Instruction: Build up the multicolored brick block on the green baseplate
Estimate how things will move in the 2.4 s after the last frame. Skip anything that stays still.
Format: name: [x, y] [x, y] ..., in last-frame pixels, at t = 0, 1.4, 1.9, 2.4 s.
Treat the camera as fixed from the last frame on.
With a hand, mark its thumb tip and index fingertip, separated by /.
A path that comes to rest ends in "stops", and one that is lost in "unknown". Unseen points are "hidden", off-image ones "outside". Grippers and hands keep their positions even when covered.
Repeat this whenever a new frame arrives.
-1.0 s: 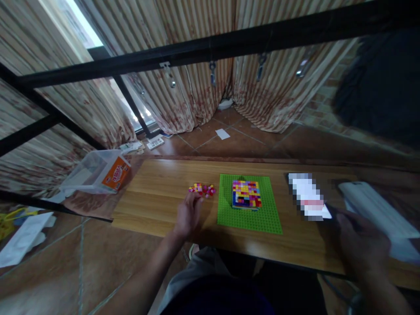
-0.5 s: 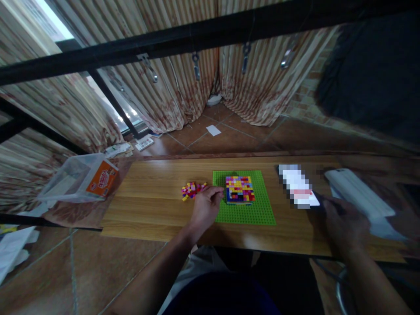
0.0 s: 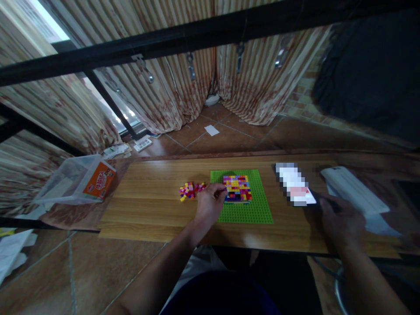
left hand: [225, 192]/[227, 191] [189, 202]/[192, 204] [191, 200]/[194, 199] [202, 202]/[205, 201]

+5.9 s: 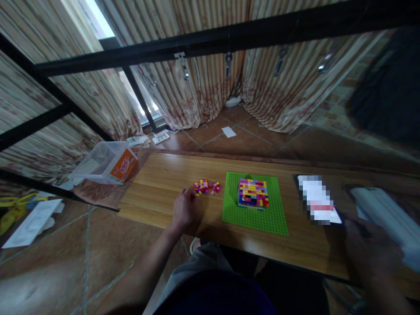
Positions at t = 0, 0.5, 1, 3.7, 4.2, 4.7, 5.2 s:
small yellow brick: hidden [236, 199] [244, 196] hidden hidden hidden hidden
left hand: [196, 197]/[197, 198] [233, 202]/[235, 203] [242, 198]/[245, 201] [212, 201]/[217, 201] [236, 196]/[242, 196] [238, 194]/[245, 196] [237, 196]/[246, 199]

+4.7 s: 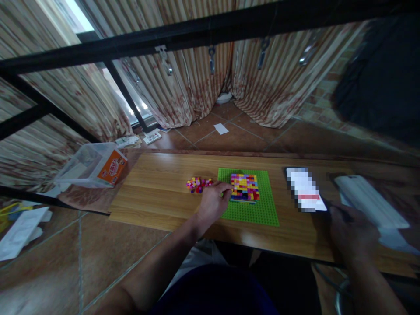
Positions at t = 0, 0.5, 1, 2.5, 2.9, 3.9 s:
left hand: [229, 190]/[236, 191] [229, 192]/[237, 194] [230, 190]/[234, 191] [190, 194]/[195, 195] [218, 199]/[223, 200] [247, 196]/[247, 200]

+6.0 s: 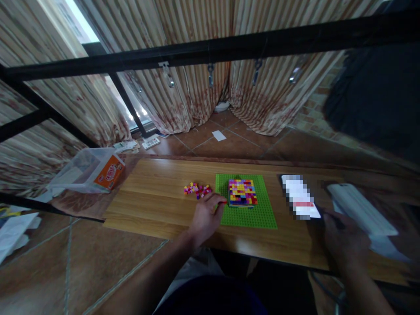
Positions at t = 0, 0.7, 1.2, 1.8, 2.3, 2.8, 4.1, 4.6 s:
left hand: [223, 204]/[228, 204] [241, 204]/[245, 206] [242, 203]/[241, 207] [240, 206]/[243, 207] [200, 200]/[197, 198] [198, 197]/[196, 199] [235, 205]/[239, 198] [234, 203]/[239, 195]

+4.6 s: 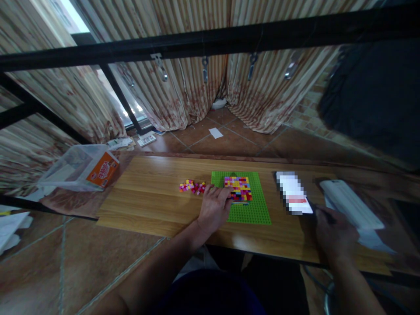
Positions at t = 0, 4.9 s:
left hand: [229, 200]/[234, 192] [221, 202]/[226, 200]

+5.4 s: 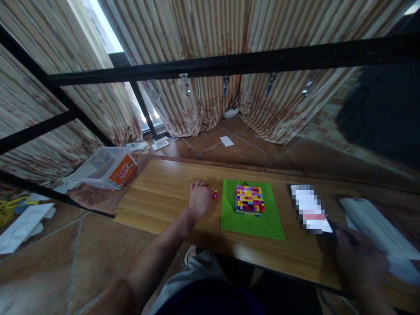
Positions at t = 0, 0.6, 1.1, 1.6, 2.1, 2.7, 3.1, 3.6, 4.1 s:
green baseplate with multicolored brick block: [251, 205] [251, 205] [251, 205] [251, 205] [251, 205] [251, 205] [251, 205] [249, 205] [256, 219]
left hand: [212, 191]/[213, 196] [212, 191]/[213, 194] [223, 198]/[226, 199] [236, 207]/[238, 205] [238, 206]/[243, 209] [238, 209]/[243, 211] [231, 216]/[236, 206] [237, 229]/[238, 208] [243, 225]/[241, 202]

